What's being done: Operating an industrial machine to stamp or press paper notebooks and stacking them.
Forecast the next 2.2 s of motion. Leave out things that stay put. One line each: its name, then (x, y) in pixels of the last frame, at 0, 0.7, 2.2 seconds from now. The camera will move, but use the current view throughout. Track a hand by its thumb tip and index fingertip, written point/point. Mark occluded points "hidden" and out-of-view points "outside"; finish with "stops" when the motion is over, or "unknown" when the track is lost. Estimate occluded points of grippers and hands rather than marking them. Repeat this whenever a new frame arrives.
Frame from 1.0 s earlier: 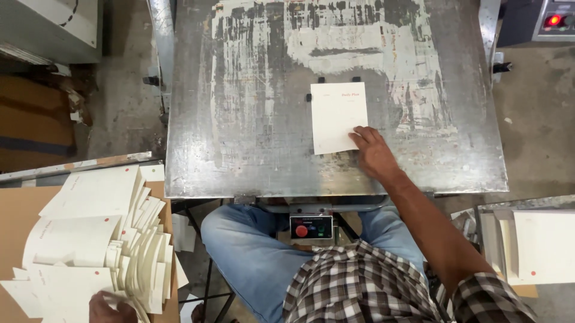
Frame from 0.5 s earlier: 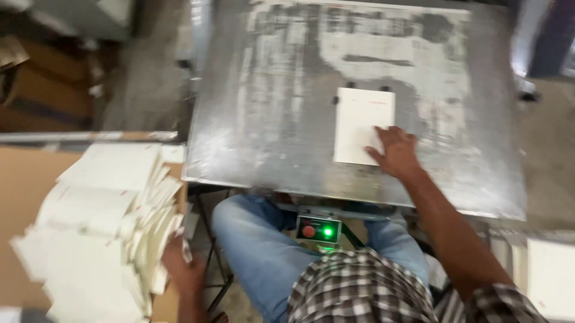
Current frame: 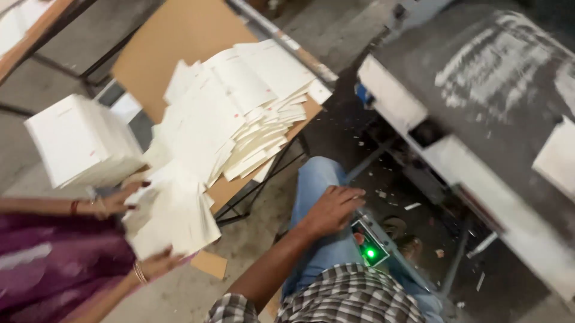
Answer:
white printed paper card: (559, 158) hidden (499, 181)
left hand: (347, 215)/(362, 203) (375, 210)/(388, 210) (462, 214)/(488, 195)
right hand: (534, 147)/(541, 134) outside outside

